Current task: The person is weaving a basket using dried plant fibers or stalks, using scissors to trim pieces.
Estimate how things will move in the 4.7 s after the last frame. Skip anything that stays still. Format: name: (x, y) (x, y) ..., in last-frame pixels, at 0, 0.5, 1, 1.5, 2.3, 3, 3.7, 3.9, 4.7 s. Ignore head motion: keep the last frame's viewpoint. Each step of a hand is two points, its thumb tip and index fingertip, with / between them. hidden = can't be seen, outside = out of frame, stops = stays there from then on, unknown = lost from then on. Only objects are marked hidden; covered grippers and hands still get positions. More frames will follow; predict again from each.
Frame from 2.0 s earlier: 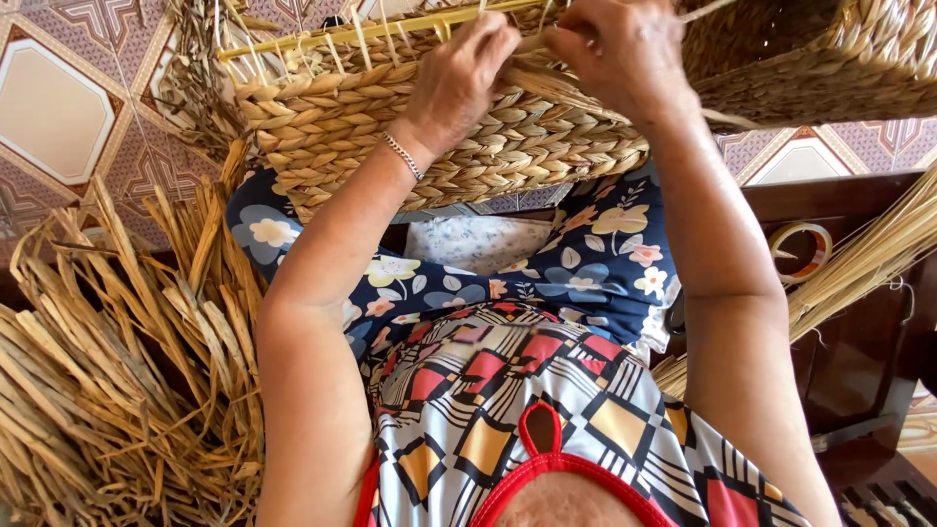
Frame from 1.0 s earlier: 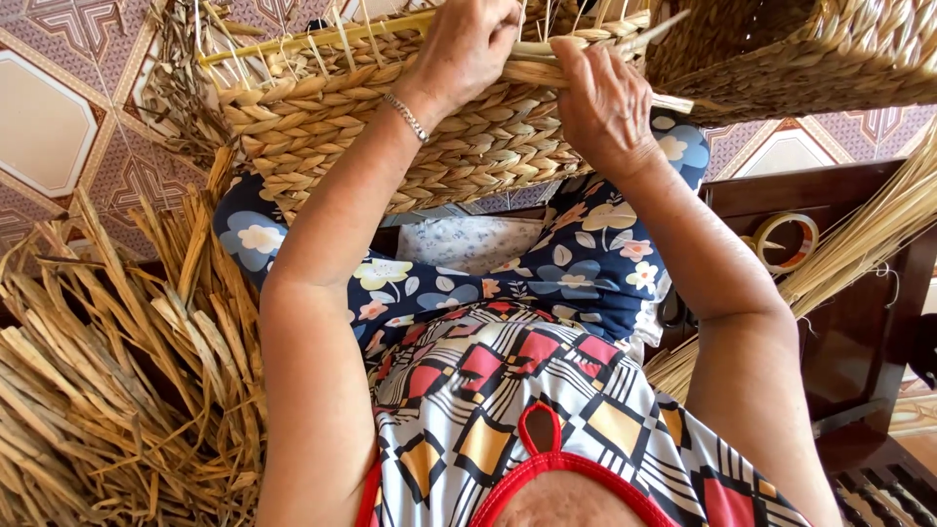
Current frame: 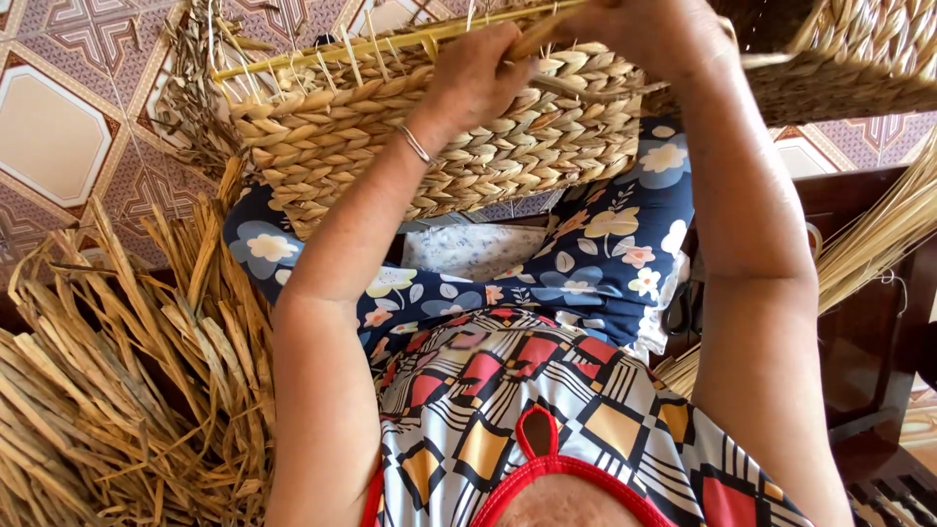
unfinished woven basket with yellow frame: (436, 124) (435, 122) (425, 126) (425, 126) (416, 125) (421, 126) (385, 119) (394, 131) (401, 145)
left hand: (535, 77)/(515, 72) (508, 71)/(506, 67) (497, 21)/outside (511, 70)/(532, 58) (522, 55)/(519, 51) (522, 47)/(515, 58) (463, 66)/(457, 73) (451, 82)/(449, 84) (460, 106)/(455, 107)
right hand: (573, 28)/(587, 11) (531, 52)/(559, 34) (569, 49)/(585, 49) (534, 67)/(553, 60) (541, 38)/(567, 35) (601, 63)/(619, 68) (563, 113)/(584, 121) (549, 127)/(568, 134) (549, 139)/(569, 149)

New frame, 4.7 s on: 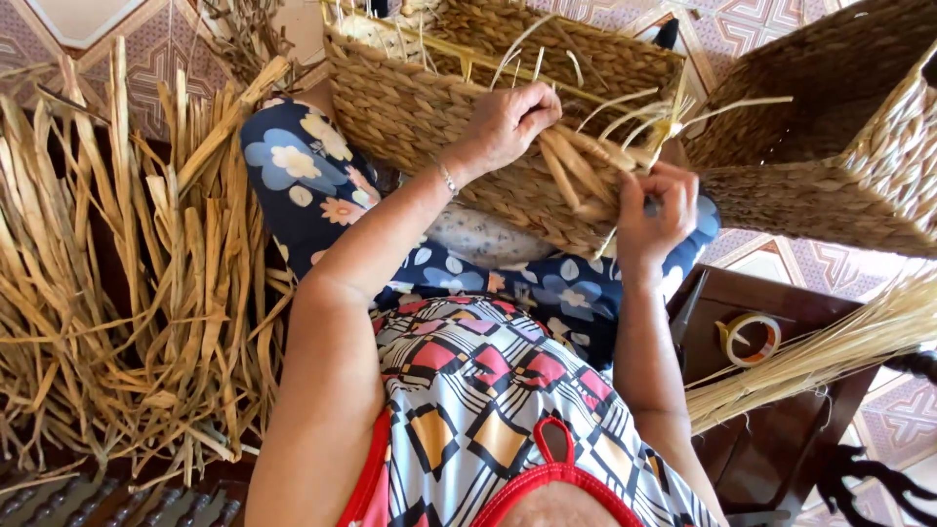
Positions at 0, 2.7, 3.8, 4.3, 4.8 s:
left hand: (559, 111)/(554, 111) (570, 118)/(572, 104) (576, 104)/(575, 97) (586, 104)/(597, 104) (575, 158)/(578, 135)

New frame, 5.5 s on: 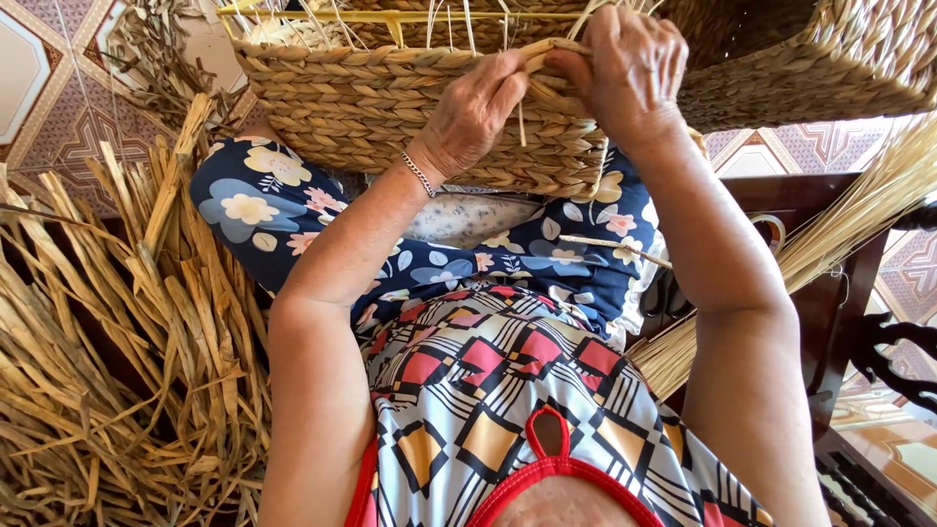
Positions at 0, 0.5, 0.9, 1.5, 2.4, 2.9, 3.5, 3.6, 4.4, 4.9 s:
unfinished woven basket with yellow frame: (425, 95) (424, 103) (431, 94) (433, 92) (435, 88) (435, 86) (433, 91) (433, 90) (434, 85) (444, 90)
long dried plant stalk: (688, 132) (665, 141) (686, 179) (620, 218) (691, 167) (672, 81) (752, 92) (746, 81) (728, 137) (663, 149)
left hand: (522, 76)/(521, 70) (530, 38)/(518, 10) (561, 71)/(537, 21) (558, 76)/(539, 19) (526, 22)/outside (536, 54)/(557, 47) (558, 67)/(554, 55) (548, 67)/(544, 64) (569, 30)/(580, 29) (586, 107)/(587, 65)
right hand: (555, 56)/(598, 46) (638, 106)/(657, 83) (772, 114)/(820, 69) (591, 58)/(594, 58) (618, 51)/(636, 54) (636, 49)/(648, 57) (624, 49)/(634, 43) (585, 55)/(624, 46) (621, 97)/(632, 112) (624, 43)/(629, 36)

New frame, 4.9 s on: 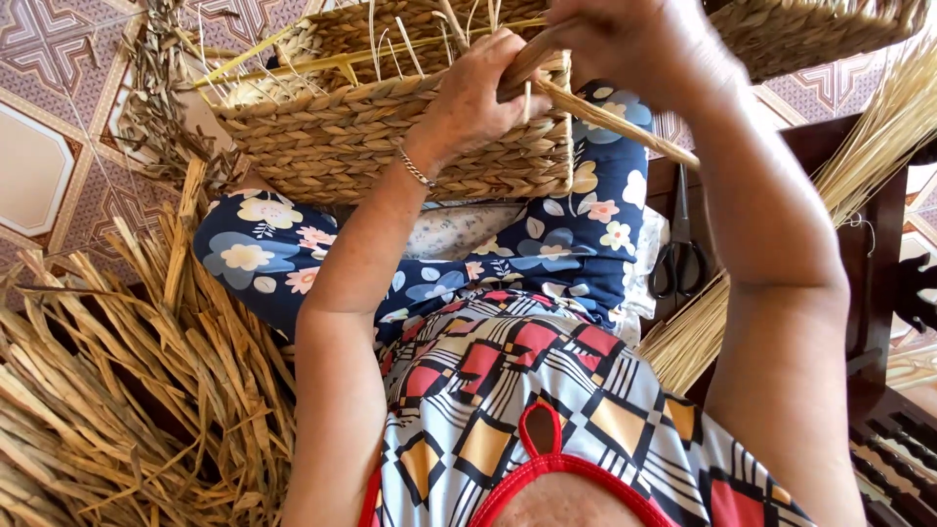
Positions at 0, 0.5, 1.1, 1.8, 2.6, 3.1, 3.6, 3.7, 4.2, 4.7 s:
long dried plant stalk: (630, 132) (616, 118) (622, 130) (670, 49) outside outside outside outside (426, 23) (300, 5)
left hand: (545, 103)/(537, 62) (526, 81)/(518, 84) (530, 30)/(524, 6) (543, 56)/(537, 49) (526, 47)/(523, 23) (507, 74)/(516, 51) (501, 27)/(473, 9) (478, 15)/(453, 5) (510, 30)/(496, 32) (528, 43)/(531, 33)
right hand: (560, 36)/(565, 28) (535, 67)/(574, 31) (615, 57)/(634, 54) (763, 75)/(783, 56) (553, 40)/(555, 31) (539, 26)/(548, 11) (571, 21)/(601, 22) (575, 24)/(598, 21) (566, 17)/(560, 35) (577, 15)/(578, 16)

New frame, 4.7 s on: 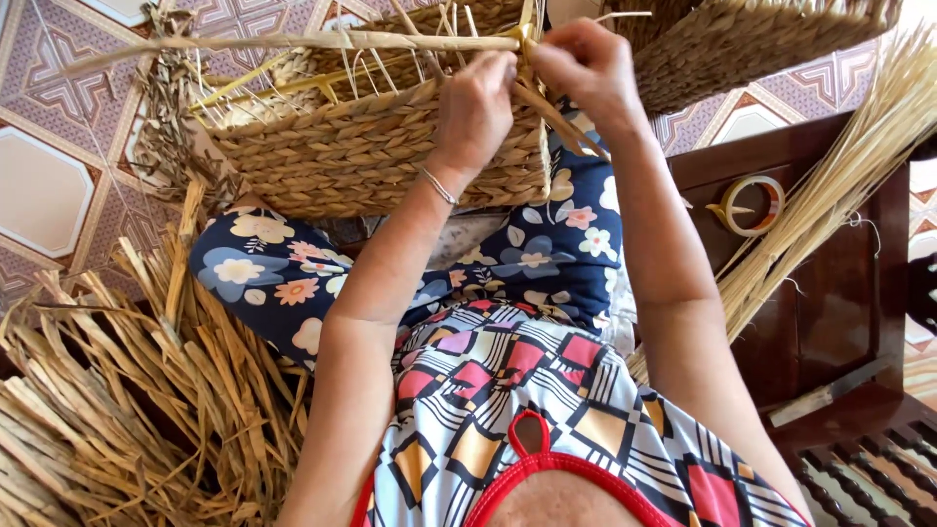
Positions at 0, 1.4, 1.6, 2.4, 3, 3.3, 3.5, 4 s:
unfinished woven basket with yellow frame: (384, 124) (383, 118) (400, 120) (406, 131) (398, 128) (379, 139) (379, 139) (365, 148)
long dried plant stalk: (293, 41) (724, 88) (680, 71) (506, 127) (479, 120) (512, 109) (511, 107) (411, 110)
left hand: (513, 65)/(515, 56) (502, 35)/(491, 65) (419, 23)/(414, 56) (263, 135)/(264, 160) (248, 120)/(265, 143) (264, 148)/(277, 160) (266, 141)/(237, 129) (315, 139)/(288, 133)
right hand: (558, 37)/(561, 37) (768, 78)/(743, 78) (716, 56)/(703, 63) (520, 165)/(543, 165) (268, 200)/(259, 184) (285, 108)/(297, 101) (319, 92)/(330, 87) (243, 64)/(244, 66)

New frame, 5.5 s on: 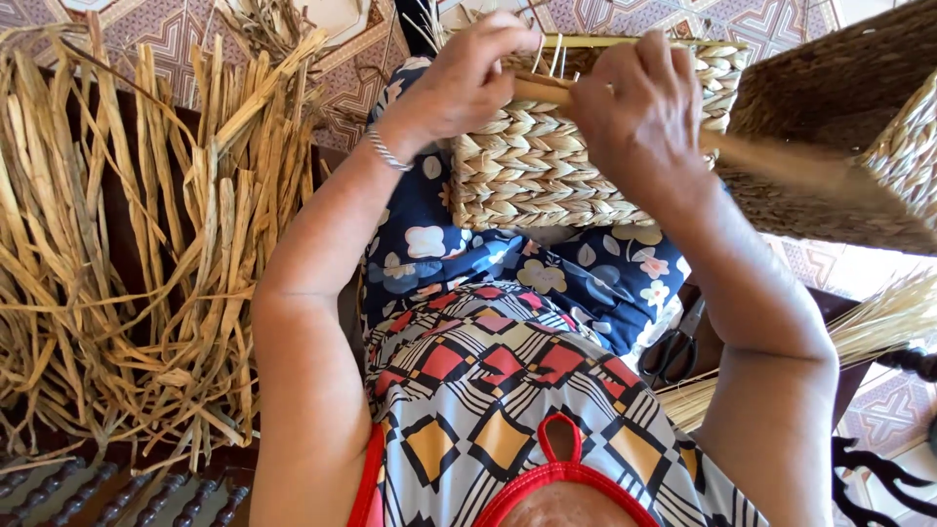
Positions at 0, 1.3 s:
long dried plant stalk: (732, 146) (741, 127)
left hand: (512, 68)/(529, 61) (542, 62)/(545, 35)
right hand: (564, 104)/(590, 102) (596, 161)/(619, 145)

